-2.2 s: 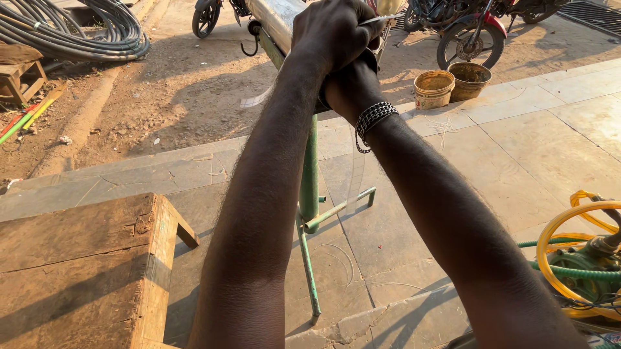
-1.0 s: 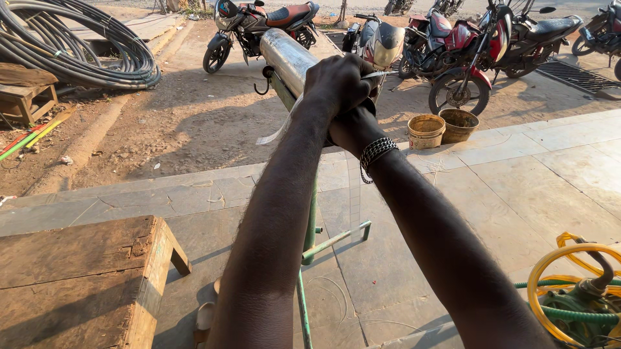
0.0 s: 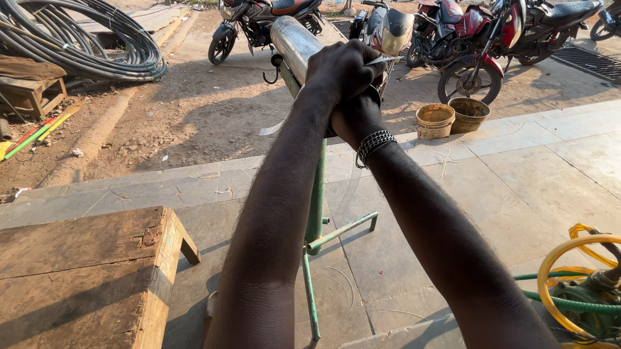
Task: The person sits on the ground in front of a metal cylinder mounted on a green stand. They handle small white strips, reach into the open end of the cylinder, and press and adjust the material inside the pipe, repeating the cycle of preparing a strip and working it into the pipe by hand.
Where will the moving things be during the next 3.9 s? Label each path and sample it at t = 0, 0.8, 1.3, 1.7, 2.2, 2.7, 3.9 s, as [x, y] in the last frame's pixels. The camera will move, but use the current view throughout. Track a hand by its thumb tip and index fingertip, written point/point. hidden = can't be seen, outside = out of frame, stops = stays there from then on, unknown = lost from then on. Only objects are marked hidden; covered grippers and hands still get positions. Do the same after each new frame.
translucent white plastic strip: [351, 186] [366, 191] [364, 191] [371, 182] [379, 171] hidden hidden
right hand: [327, 104]/[329, 94] [346, 122]/[348, 114] [330, 106]/[332, 95] [331, 114]/[335, 117] [335, 114]/[338, 104] [339, 114]/[342, 107] [334, 117]/[338, 114]

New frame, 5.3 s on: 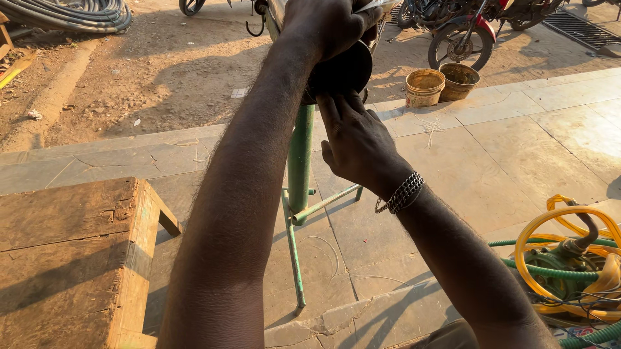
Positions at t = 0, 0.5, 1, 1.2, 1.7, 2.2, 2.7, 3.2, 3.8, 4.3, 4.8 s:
bundle of white plastic strips: [373, 6] [368, 7] [363, 8] [360, 8] outside [273, 293] [300, 271] [283, 257] [297, 279] [296, 282] [290, 275]
translucent white plastic strip: hidden hidden hidden hidden hidden hidden hidden [328, 256] [346, 285] [334, 297] [351, 308]
left hand: [376, 12]/[364, 8] [373, 14]/[358, 15] [370, 12]/[353, 16] [371, 14]/[354, 14] outside [276, 247]/[286, 252] [312, 258]/[317, 269] [307, 254]/[306, 253] [308, 276]/[317, 267] [301, 280]/[310, 273] [293, 270]/[305, 261]
right hand: [323, 146]/[324, 81] [318, 144]/[323, 84] [313, 135]/[322, 93] [314, 132]/[322, 96] [314, 130]/[313, 89] [320, 268]/[315, 238] [318, 261]/[314, 248] [330, 248]/[321, 246] [323, 269]/[319, 266] [311, 285]/[310, 272] [308, 274]/[309, 265]

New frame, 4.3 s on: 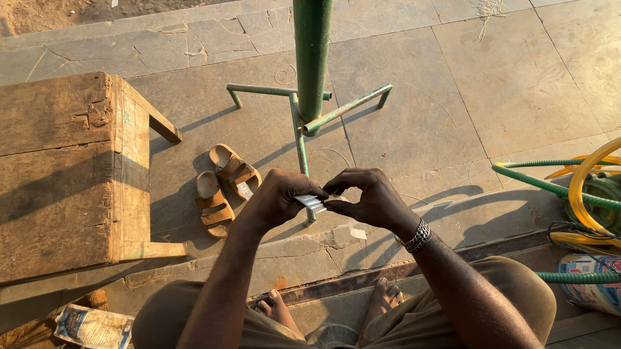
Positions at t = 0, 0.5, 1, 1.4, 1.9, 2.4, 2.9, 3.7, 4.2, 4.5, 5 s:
bundle of white plastic strips: [309, 203] [302, 196] outside outside outside outside outside outside outside stops
translucent white plastic strip: [353, 221] [373, 234] [362, 201] [388, 159] [389, 52] hidden hidden hidden [373, 19] [366, 17] outside
left hand: [315, 200]/[326, 194] [305, 190]/[320, 181] outside outside outside outside outside outside outside outside outside
right hand: [326, 207]/[326, 192] [324, 196]/[324, 185] [358, 149]/[359, 142] [401, 85]/[407, 78] outside outside outside outside outside outside outside

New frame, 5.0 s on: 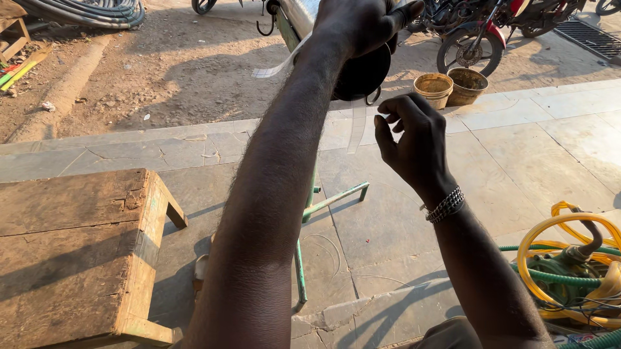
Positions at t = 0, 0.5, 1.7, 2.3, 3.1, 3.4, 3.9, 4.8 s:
bundle of white plastic strips: [289, 60] [298, 64] [292, 59] [275, 77] [274, 77] [275, 79] [271, 78] [291, 64]
translucent white plastic strip: [357, 126] [380, 160] [365, 160] hidden hidden hidden hidden hidden
left hand: [409, 16]/[388, 29] [407, 24]/[396, 30] [417, 18]/[383, 32] [412, 21]/[376, 35] [418, 16]/[377, 33] [420, 17]/[378, 33] [418, 19]/[373, 29] [422, 17]/[385, 42]
right hand: [375, 113]/[382, 111] [336, 61]/[340, 48] [325, 67]/[327, 45] [324, 64]/[328, 45] [327, 71]/[329, 59] [327, 71]/[331, 58] [326, 74]/[329, 66] [326, 65]/[323, 44]

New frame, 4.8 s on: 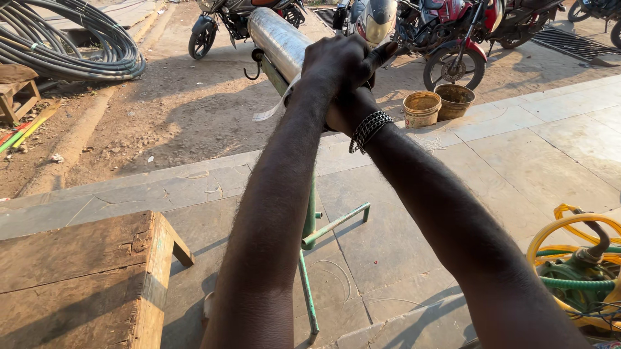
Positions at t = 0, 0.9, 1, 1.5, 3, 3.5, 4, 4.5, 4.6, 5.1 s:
bundle of white plastic strips: [279, 103] [270, 108] [264, 109] [261, 118] [266, 110] [264, 117] [285, 219] [303, 307] [310, 311] [313, 285]
left hand: [392, 51]/[363, 75] [392, 49]/[367, 69] [393, 49]/[368, 72] [386, 55]/[365, 77] [371, 57]/[357, 78] [363, 52]/[351, 75] [228, 45]/[255, 61] [299, 269]/[312, 263] [309, 276]/[319, 274] [332, 279]/[328, 283]
right hand: [312, 100]/[307, 81] [343, 142]/[337, 116] [352, 165]/[337, 124] [340, 174]/[329, 120] [333, 166]/[345, 129] [326, 170]/[331, 118] [327, 178]/[318, 118] [335, 260]/[339, 226] [336, 261]/[334, 239] [340, 261]/[337, 260]

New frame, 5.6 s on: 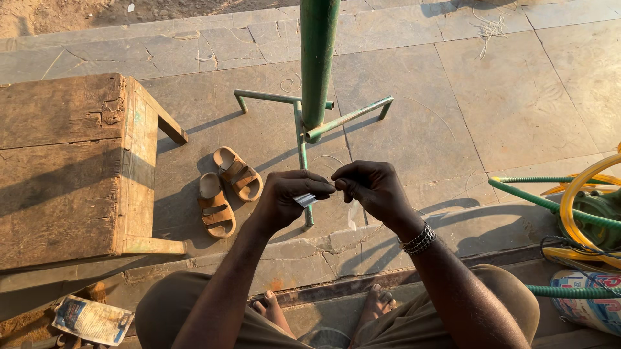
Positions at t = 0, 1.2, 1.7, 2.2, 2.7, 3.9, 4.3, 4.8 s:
bundle of white plastic strips: [305, 200] hidden hidden outside outside outside outside hidden
translucent white plastic strip: [352, 211] [361, 194] [421, 83] [386, 43] [379, 66] [384, 68] hidden hidden
right hand: [337, 181]/[332, 179] [349, 163]/[356, 157] outside outside outside outside outside outside

